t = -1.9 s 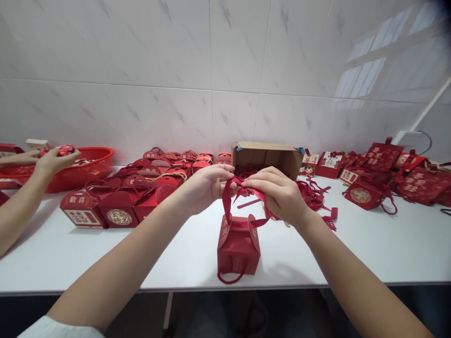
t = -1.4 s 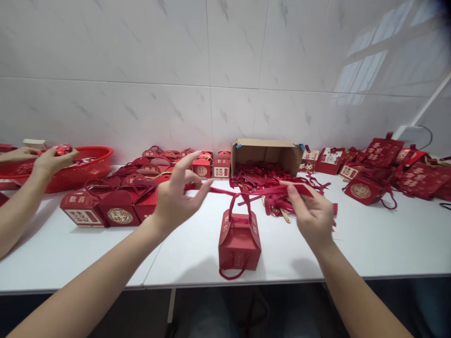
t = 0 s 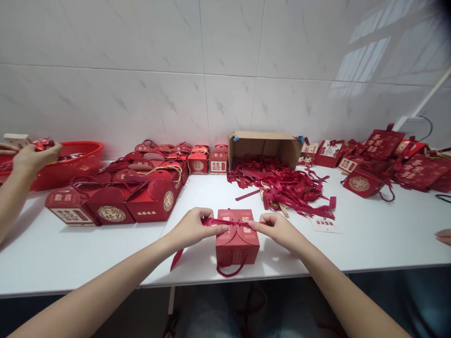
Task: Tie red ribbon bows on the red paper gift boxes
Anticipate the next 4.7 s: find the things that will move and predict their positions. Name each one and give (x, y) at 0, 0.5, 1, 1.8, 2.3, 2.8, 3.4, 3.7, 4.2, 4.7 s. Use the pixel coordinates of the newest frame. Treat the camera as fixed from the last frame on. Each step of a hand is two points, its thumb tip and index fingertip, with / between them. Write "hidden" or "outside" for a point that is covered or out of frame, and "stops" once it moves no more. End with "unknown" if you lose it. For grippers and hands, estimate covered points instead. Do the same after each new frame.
red gift box with cord handle: (237, 239) (237, 240) (239, 242) (238, 244) (235, 242) (234, 242) (233, 242) (234, 243) (233, 243) (234, 250)
red satin ribbon: (235, 223) (240, 223) (249, 218) (230, 214) (235, 210) (236, 207) (232, 214) (232, 216) (236, 214) (239, 228)
left hand: (228, 228)/(207, 229) (230, 227)/(223, 214) (238, 209)/(237, 208) (228, 211)/(216, 225) (221, 174)/(233, 190) (233, 217)/(224, 217) (229, 215)/(227, 214) (230, 215)/(231, 216) (233, 220)/(234, 217) (233, 224)/(235, 225)
right hand: (250, 223)/(269, 232) (275, 213)/(273, 216) (257, 219)/(251, 207) (236, 214)/(232, 218) (233, 211)/(230, 221) (235, 213)/(241, 207) (235, 218)/(232, 218) (234, 217)/(234, 227) (236, 213)/(231, 222) (250, 221)/(245, 215)

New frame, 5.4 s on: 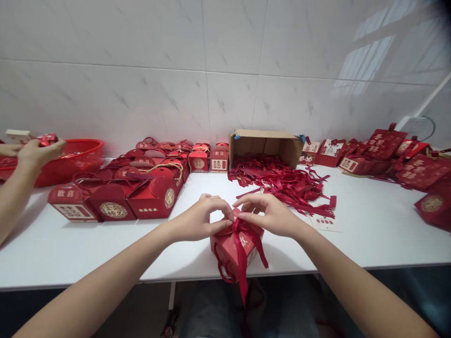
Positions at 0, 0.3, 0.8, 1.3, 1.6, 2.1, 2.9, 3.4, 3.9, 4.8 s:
left hand: (232, 224)/(234, 225) (230, 221)/(229, 223) (233, 216)/(230, 221) (235, 220)/(226, 220) (239, 219)/(232, 227) (245, 220)/(232, 227) (244, 225)/(216, 220) (246, 222)/(217, 219) (247, 226)/(219, 221) (230, 200)/(230, 210)
right hand: (242, 216)/(232, 210) (247, 230)/(229, 232) (251, 232)/(229, 237) (250, 235)/(229, 238) (249, 233)/(234, 239) (250, 221)/(250, 220) (258, 218)/(265, 218) (255, 213)/(261, 214) (255, 208)/(271, 207) (268, 205)/(266, 199)

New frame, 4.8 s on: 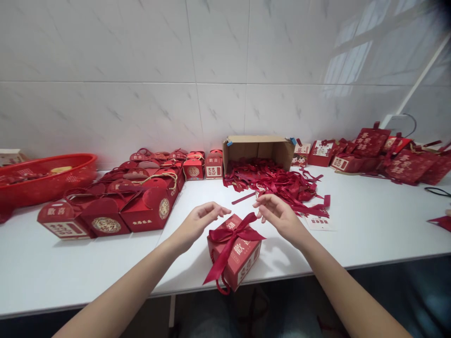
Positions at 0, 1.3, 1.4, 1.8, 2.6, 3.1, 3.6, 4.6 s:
red gift box with cord handle: (235, 253) (379, 201) (386, 198) stops
red satin ribbon: (235, 234) (369, 187) (377, 184) stops
small red gift box with gold emblem: (146, 208) (146, 208) (146, 208) (150, 210) (232, 208) (239, 200) (236, 200) (230, 183)
red satin ribbon: hidden hidden hidden hidden (297, 207) (309, 153) (292, 159) (252, 175)
left hand: (222, 208)/(223, 218) (170, 207)/(165, 196) (157, 205)/(147, 188) (157, 212)/(149, 200) (226, 217)/(233, 201) (234, 208)/(240, 194) (231, 211)/(237, 194) (228, 157)/(221, 165)

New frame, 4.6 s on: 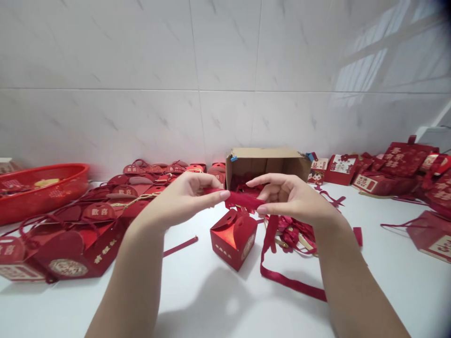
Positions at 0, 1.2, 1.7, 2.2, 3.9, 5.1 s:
red satin ribbon: (268, 225) (272, 254) (272, 250) (259, 242) (255, 227) (243, 222)
left hand: (231, 194)/(222, 204) (230, 228)/(241, 218) (239, 226)/(242, 225) (236, 201)/(239, 206) (220, 222)/(228, 217) (230, 218)/(232, 208)
right hand: (260, 212)/(247, 185) (256, 222)/(272, 225) (250, 220)/(264, 220) (242, 209)/(242, 211) (234, 220)/(241, 221) (258, 236)/(265, 234)

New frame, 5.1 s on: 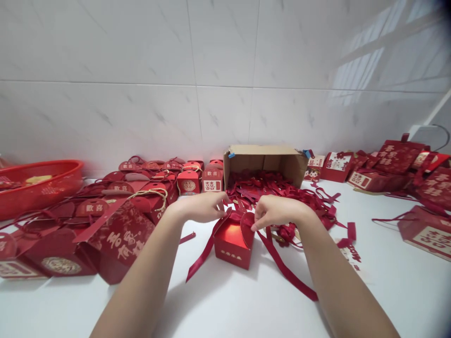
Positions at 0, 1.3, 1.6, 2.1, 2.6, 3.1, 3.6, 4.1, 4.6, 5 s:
small red gift box with gold emblem: (235, 240) (234, 240) (234, 240) (234, 240) (236, 249) (241, 271) (240, 272) (239, 264) (244, 256) (244, 256)
red satin ribbon: (240, 218) (235, 215) (233, 214) (235, 216) (235, 222) (239, 242) (239, 242) (239, 236) (242, 228) (244, 195)
left hand: (227, 213)/(229, 204) (217, 186)/(217, 184) (205, 169)/(208, 167) (203, 171)/(209, 160) (207, 161)/(208, 167) (213, 165)/(211, 165) (206, 163)/(202, 160) (196, 153)/(192, 149) (218, 157)/(216, 157) (249, 187)/(235, 156)
right hand: (254, 231)/(261, 229) (247, 213)/(266, 216) (253, 197)/(254, 194) (263, 190)/(258, 183) (273, 165)/(269, 166) (280, 165)/(281, 165) (282, 168)/(283, 171) (300, 153)/(298, 161) (291, 156)/(284, 156) (251, 189)/(241, 185)

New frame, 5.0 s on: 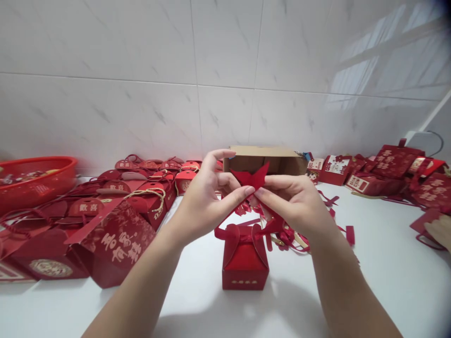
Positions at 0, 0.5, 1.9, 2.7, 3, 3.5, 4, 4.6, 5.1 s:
red satin ribbon: (248, 197) (246, 194) (245, 207) (243, 237) (247, 243) (246, 240) (248, 239) (248, 240) (248, 243)
left hand: (253, 189)/(239, 156) (243, 184)/(239, 163) (231, 212)/(231, 181) (188, 238)/(190, 230) (229, 245)/(236, 236) (238, 251)/(237, 234) (240, 249)/(227, 239) (236, 253)/(226, 255) (234, 257)/(226, 253)
right hand: (256, 191)/(245, 187) (257, 184)/(252, 197) (274, 213)/(263, 205) (328, 245)/(327, 239) (268, 264)/(264, 226) (265, 236)/(259, 231) (268, 233)/(276, 254) (268, 242)/(273, 254) (270, 246)/(281, 260)

